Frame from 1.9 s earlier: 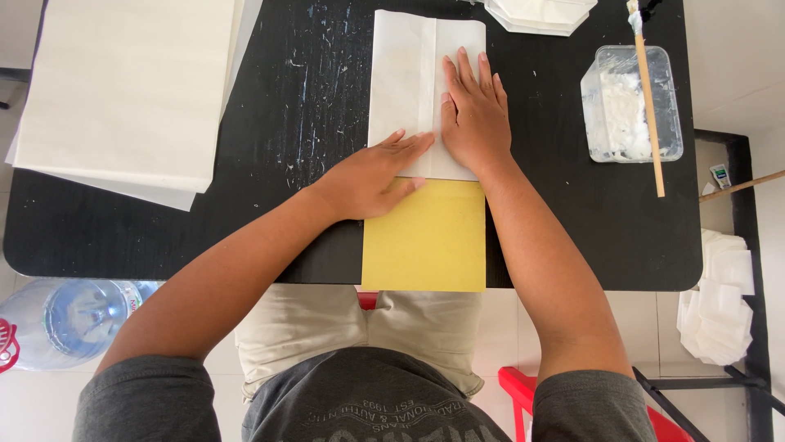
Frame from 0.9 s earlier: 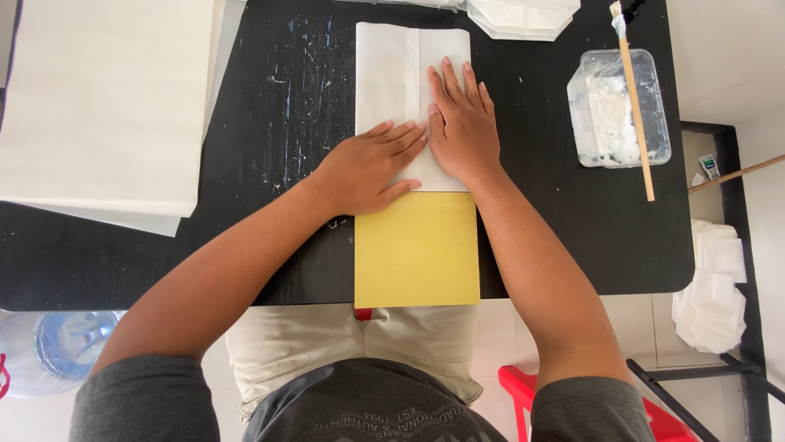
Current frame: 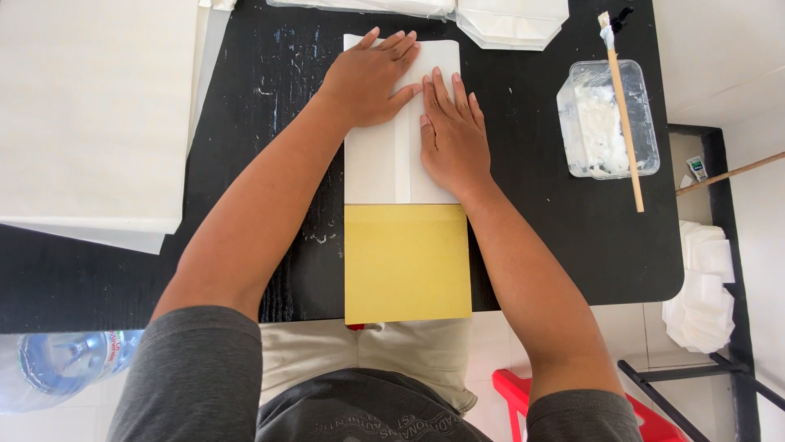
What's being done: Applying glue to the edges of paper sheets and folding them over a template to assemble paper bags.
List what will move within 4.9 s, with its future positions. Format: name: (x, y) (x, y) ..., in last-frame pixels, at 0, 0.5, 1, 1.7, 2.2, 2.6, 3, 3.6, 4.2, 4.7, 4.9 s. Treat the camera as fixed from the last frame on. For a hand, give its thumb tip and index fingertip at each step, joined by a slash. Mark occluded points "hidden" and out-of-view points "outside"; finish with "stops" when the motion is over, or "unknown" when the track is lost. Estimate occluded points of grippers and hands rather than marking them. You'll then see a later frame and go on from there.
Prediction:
white paper bag: (404, 120) (402, 120) (403, 123) (403, 122) (404, 124) (404, 121) (404, 122) (401, 120) (380, 113) stops
left hand: (416, 84)/(417, 45) (410, 248)/(418, 183) (419, 95)/(416, 57) (403, 230)/(408, 189) (415, 95)/(415, 55) (406, 228)/(413, 186) (410, 105)/(418, 67) (393, 234)/(407, 192) (356, 112)/(340, 116) (352, 86)/(344, 78) (351, 83)/(340, 73)
right hand: (428, 117)/(425, 77) (429, 117)/(427, 76) (429, 118)/(427, 79) (429, 117)/(426, 78) (427, 118)/(427, 79) (427, 120)/(426, 81) (427, 118)/(427, 79) (426, 117)/(424, 77) (394, 107)/(401, 69) (406, 79)/(406, 77) (407, 80)/(420, 75)

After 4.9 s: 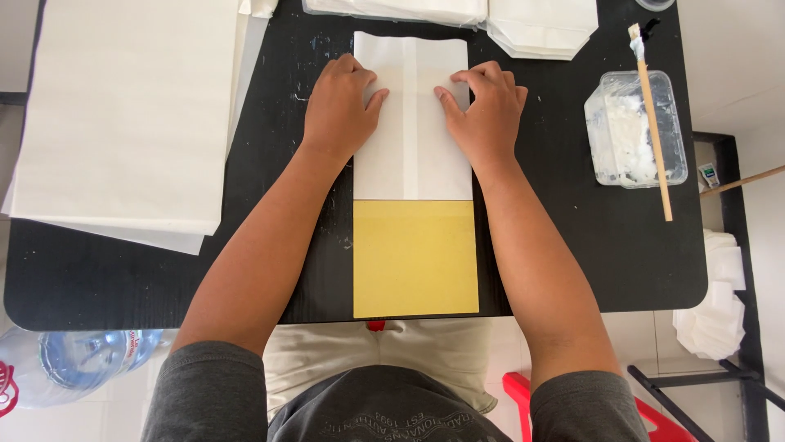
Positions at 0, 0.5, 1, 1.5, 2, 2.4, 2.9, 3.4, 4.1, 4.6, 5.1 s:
left hand: (383, 90)/(372, 80) (383, 90)/(370, 84) (382, 93)/(372, 76) (385, 94)/(375, 75) (387, 90)/(389, 82) (386, 107)/(404, 98) (433, 135)/(424, 98) (445, 108)/(432, 109) (436, 137)/(420, 115) (414, 144)/(425, 46) (415, 161)/(422, 103)
right hand: (439, 89)/(451, 83) (441, 90)/(454, 86) (443, 90)/(457, 82) (447, 93)/(458, 83) (448, 94)/(451, 82) (456, 110)/(437, 96) (466, 120)/(449, 73) (467, 119)/(462, 67) (472, 113)/(461, 69) (472, 109)/(455, 71) (440, 104)/(446, 75)

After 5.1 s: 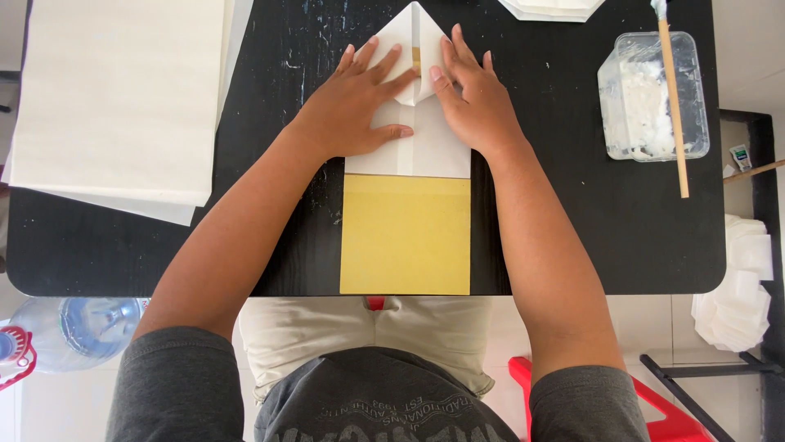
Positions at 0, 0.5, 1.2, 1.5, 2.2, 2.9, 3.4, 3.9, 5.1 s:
left hand: (410, 133)/(418, 70) (404, 147)/(414, 108) (402, 149)/(409, 112) (394, 135)/(406, 115) (401, 85)/(419, 47) (424, 117)/(431, 16) (423, 119)/(430, 16) (406, 173)/(403, 91) (430, 54)/outside
right hand: (434, 70)/(444, 39) (423, 88)/(438, 40) (408, 96)/(436, 41) (406, 102)/(436, 41) (401, 111)/(438, 41) (424, 101)/(449, 41) (473, 55)/outside (405, 103)/(442, 40) (401, 107)/(444, 42)

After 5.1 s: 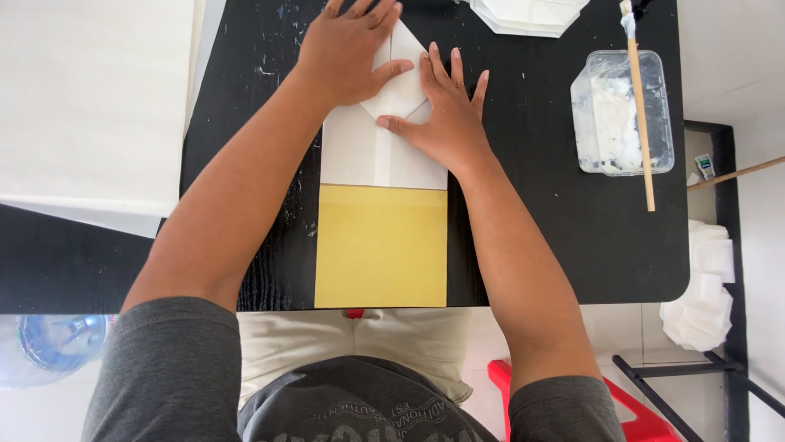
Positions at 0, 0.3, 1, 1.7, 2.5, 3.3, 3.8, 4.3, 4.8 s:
left hand: (409, 63)/(397, 4) (416, 71)/(401, 9) (405, 103)/(406, 16) (386, 145)/(388, 120) (380, 115)/(385, 99) (393, 120)/(379, 101) (386, 109)/(380, 105) (387, 94)/(382, 82) (383, 98)/(381, 90)
right hand: (378, 117)/(421, 53) (380, 116)/(423, 53) (379, 118)/(422, 52) (404, 96)/(414, 68) (389, 128)/(387, 107) (389, 105)/(387, 107) (391, 101)/(392, 105) (388, 74)/(391, 80) (425, 65)/(425, 67)

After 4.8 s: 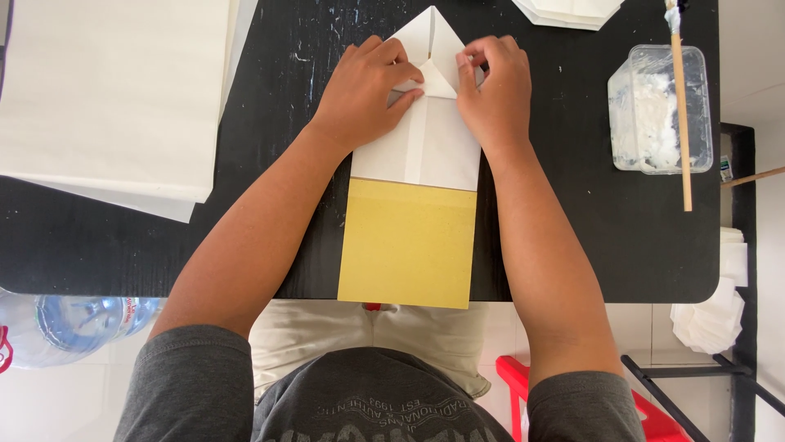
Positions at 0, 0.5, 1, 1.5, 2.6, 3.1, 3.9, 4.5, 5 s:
white paper bag: (420, 104) (420, 105) (423, 107) (421, 104) (419, 99) (426, 116) (439, 95) (443, 113) (414, 139)
yellow cardboard template: (407, 244) (407, 244) (402, 248) (401, 253) (414, 256) (435, 269) (444, 251) (456, 270) (457, 285)
left hand: (419, 91)/(417, 83) (416, 91)/(427, 64) (423, 89)/(414, 78) (422, 75)/(390, 13) (402, 72)/(395, 38) (414, 92)/(406, 87) (423, 78)/(409, 58) (426, 94)/(421, 95) (430, 72)/(419, 72)
right hand: (464, 58)/(464, 61) (457, 75)/(483, 58) (448, 61)/(479, 70) (464, 46)/(485, 61) (445, 79)/(458, 33) (424, 82)/(457, 60) (454, 61)/(487, 14) (440, 75)/(495, 73) (406, 107)/(451, 90)

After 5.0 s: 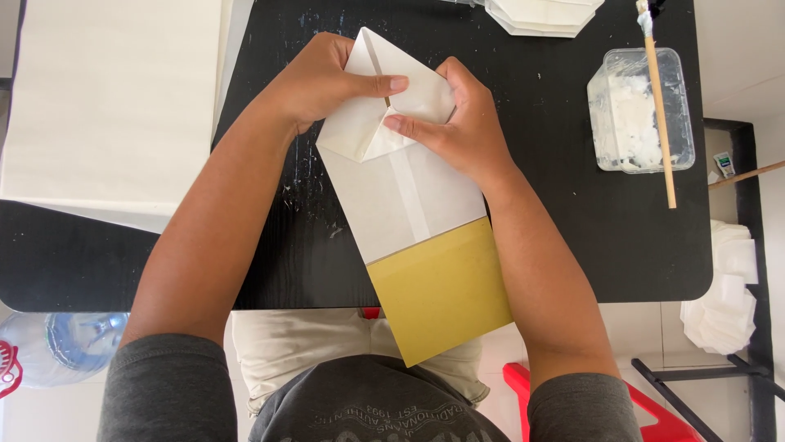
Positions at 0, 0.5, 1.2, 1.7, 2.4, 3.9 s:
white paper bag: (395, 150) (399, 146) (401, 140) (412, 132) (397, 145) (413, 142)
left hand: (406, 86)/(398, 86) (417, 71)/(407, 68) (433, 71)/(425, 66) (391, 65)/(393, 73) (418, 66)/(416, 64) (420, 75)/(421, 44)
right hand: (385, 119)/(428, 101) (391, 111)/(437, 103) (392, 110)/(442, 102) (407, 96)/(453, 94) (389, 113)/(438, 104) (404, 96)/(446, 90)

